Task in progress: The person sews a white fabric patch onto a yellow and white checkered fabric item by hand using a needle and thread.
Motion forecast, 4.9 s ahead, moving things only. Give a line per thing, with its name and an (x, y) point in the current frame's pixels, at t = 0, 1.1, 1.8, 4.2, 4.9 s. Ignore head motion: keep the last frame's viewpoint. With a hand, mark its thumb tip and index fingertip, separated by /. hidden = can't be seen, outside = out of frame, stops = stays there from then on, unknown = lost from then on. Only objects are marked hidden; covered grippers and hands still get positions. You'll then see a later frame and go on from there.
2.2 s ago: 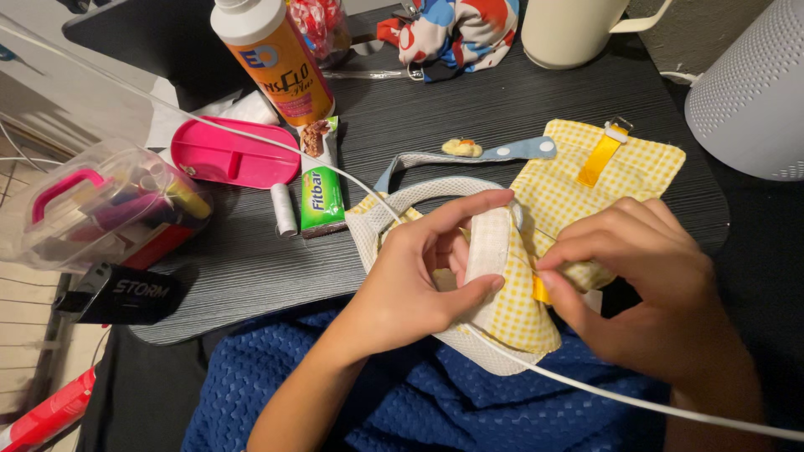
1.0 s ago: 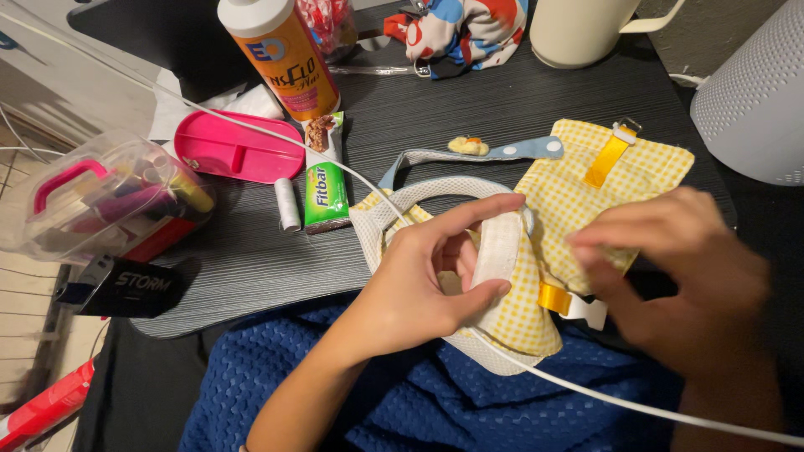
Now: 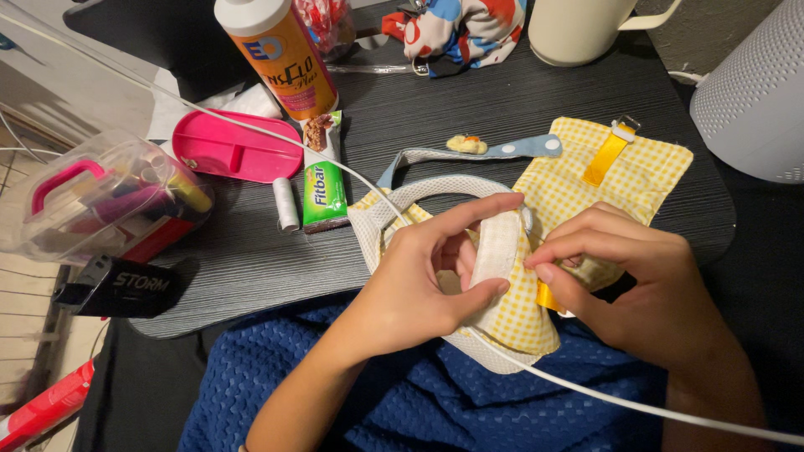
yellow checkered fabric harness with white patch: (533, 246) (532, 246) (527, 247) (547, 239) (572, 277)
sewing needle with white thread: (524, 261) (539, 256) (565, 239) hidden outside
left hand: (505, 294)/(523, 199) (510, 300)/(530, 207) (501, 298)/(528, 223) (507, 261)/(519, 179) (755, 207)/(733, 191)
right hand: (549, 276)/(540, 261) (552, 258)/(562, 249) (575, 238)/(590, 238) unknown

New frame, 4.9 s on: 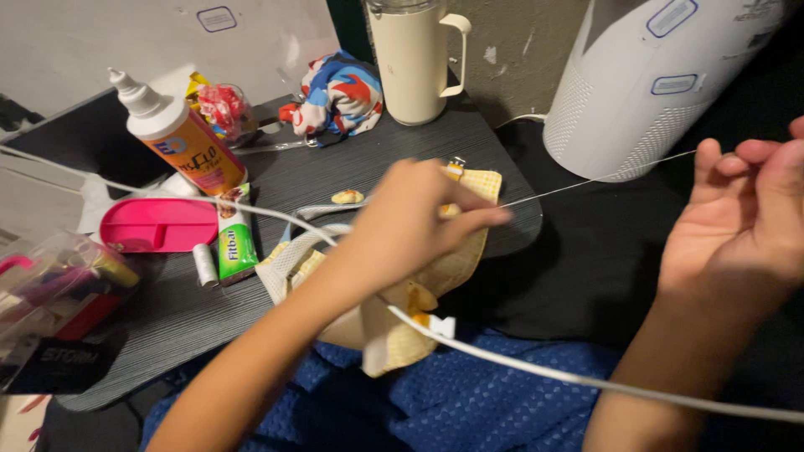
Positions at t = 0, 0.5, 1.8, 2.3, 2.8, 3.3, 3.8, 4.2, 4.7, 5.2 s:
yellow checkered fabric harness with white patch: (408, 289) (411, 282) (417, 307) (409, 343) (399, 359) (372, 344) (364, 346) (366, 347) (364, 339) (363, 340)
sewing needle with white thread: (710, 151) hidden hidden hidden hidden hidden (340, 384) (364, 388) (376, 374) (377, 378)
left hand: (501, 220)/(495, 211) (407, 315)/(399, 270) (467, 356)/(456, 347) (374, 390)/(360, 340) (341, 392)/(360, 353) (335, 381)/(330, 342) (330, 382)/(331, 343) (340, 378)/(339, 367) (350, 381)/(350, 366) (351, 384)/(351, 364)
right hand: (784, 171)/(780, 157) (711, 171)/(696, 171) (657, 183)/(656, 173) (433, 378)/(416, 379) outside (379, 363)/(373, 352) (360, 403)/(352, 386) (380, 404)/(378, 395) (387, 406)/(384, 395) (389, 410)/(383, 402)

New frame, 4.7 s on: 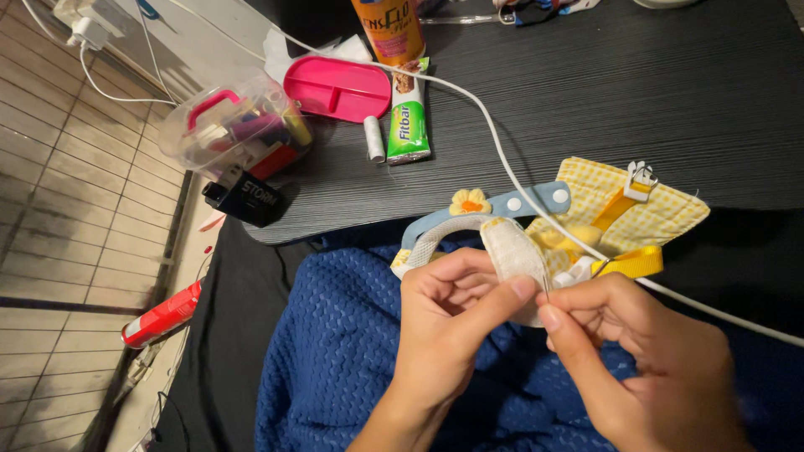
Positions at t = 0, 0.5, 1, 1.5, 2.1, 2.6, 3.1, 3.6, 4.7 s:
yellow checkered fabric harness with white patch: (550, 245) (548, 246) (547, 247) (546, 247) (547, 247) (546, 247) (546, 245) (546, 246) (521, 253)
sewing needle with white thread: (545, 288) (546, 292) (548, 296) (546, 298) (545, 297) (545, 298) (546, 287) (536, 287) (528, 291)
left hand: (522, 286)/(523, 270) (524, 290)/(525, 269) (525, 294)/(526, 273) (525, 295)/(526, 274) (525, 297)/(526, 275) (524, 296)/(525, 273) (525, 300)/(526, 272) (522, 293)/(520, 260) (503, 265)/(518, 255)
right hand: (552, 325)/(552, 312) (554, 330)/(551, 320) (555, 331)/(555, 322) (555, 334)/(553, 321) (555, 335)/(553, 320) (556, 334)/(554, 321) (553, 318)/(552, 318) (542, 307)/(540, 300) (536, 313)/(533, 289)

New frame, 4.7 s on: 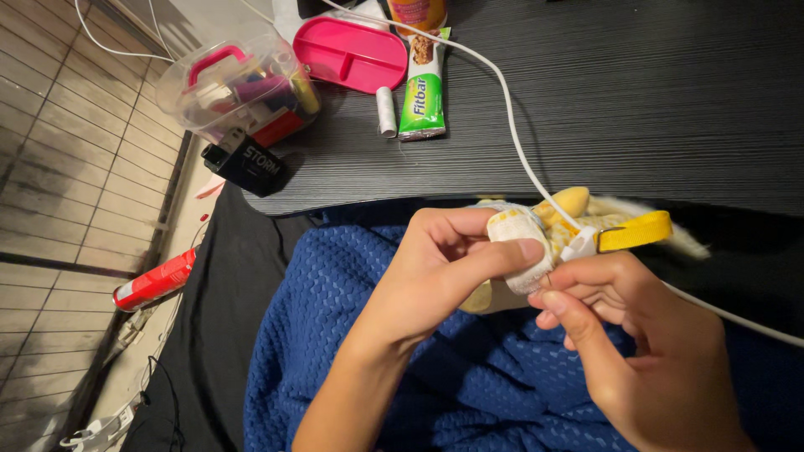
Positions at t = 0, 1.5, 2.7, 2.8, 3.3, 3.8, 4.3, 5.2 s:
yellow checkered fabric harness with white patch: (546, 241) (566, 233) (584, 230) (586, 231) (578, 231) (586, 231) (567, 212) (530, 232)
sewing needle with white thread: (548, 282) (561, 284) (572, 281) (573, 282) (572, 281) (581, 283) hidden hidden
left hand: (527, 253)/(542, 244) (545, 257)/(558, 246) (562, 252)/(571, 247) (562, 252)/(572, 246) (554, 248)/(577, 240) (566, 255)/(579, 253) (550, 230)/(566, 210) (490, 206)/(495, 197)
right hand: (554, 305)/(553, 280) (557, 298)/(570, 284) (571, 289)/(582, 282) (569, 289)/(583, 279) (573, 293)/(586, 281) (580, 291)/(593, 287) (567, 260)/(570, 237) (593, 258)/(601, 236)

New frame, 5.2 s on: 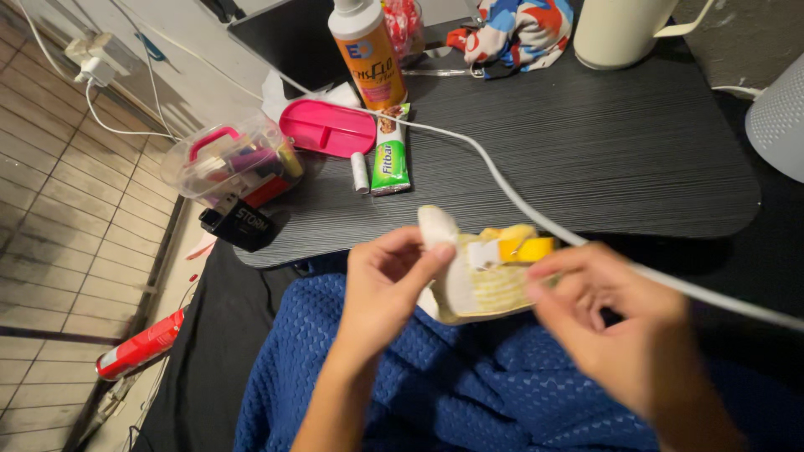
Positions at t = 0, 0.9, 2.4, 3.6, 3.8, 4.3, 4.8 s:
yellow checkered fabric harness with white patch: (484, 274) (506, 313) (506, 314) (501, 314) (495, 313) (495, 311) (480, 323)
left hand: (448, 254)/(453, 246) (456, 293)/(463, 277) (483, 301)/(479, 289) (467, 300)/(463, 291) (452, 301)/(452, 293) (455, 298)/(456, 291) (463, 302)/(465, 291)
right hand: (536, 292)/(539, 273) (580, 219)/(547, 201) (566, 246)/(557, 240) unknown

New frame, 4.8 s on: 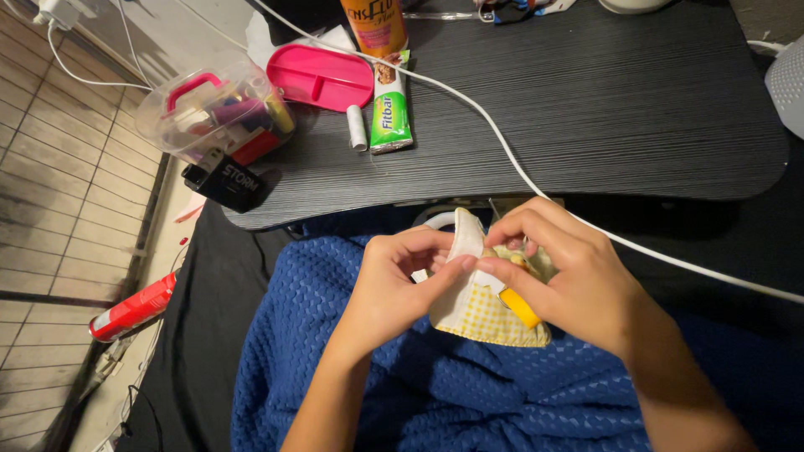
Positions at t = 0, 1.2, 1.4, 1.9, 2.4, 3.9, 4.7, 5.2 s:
yellow checkered fabric harness with white patch: (487, 286) (500, 280) (492, 266) (496, 257) (489, 256) (492, 268) stops
sewing needle with white thread: (495, 210) (547, 233) (528, 248) (489, 278) (501, 275) (517, 281) (516, 281) (536, 283)
left hand: (469, 264)/(471, 253) (469, 275)/(471, 255) (467, 268)/(465, 243) (471, 269)/(472, 241) (476, 275)/(474, 250) (481, 283)/(480, 258) stops
right hand: (485, 269)/(493, 241) (553, 242)/(558, 197) (511, 295)/(502, 276) (499, 301)/(496, 277) (513, 306)/(503, 284) (527, 306)/(516, 287) (528, 302)/(518, 279) (547, 301)/(545, 285)

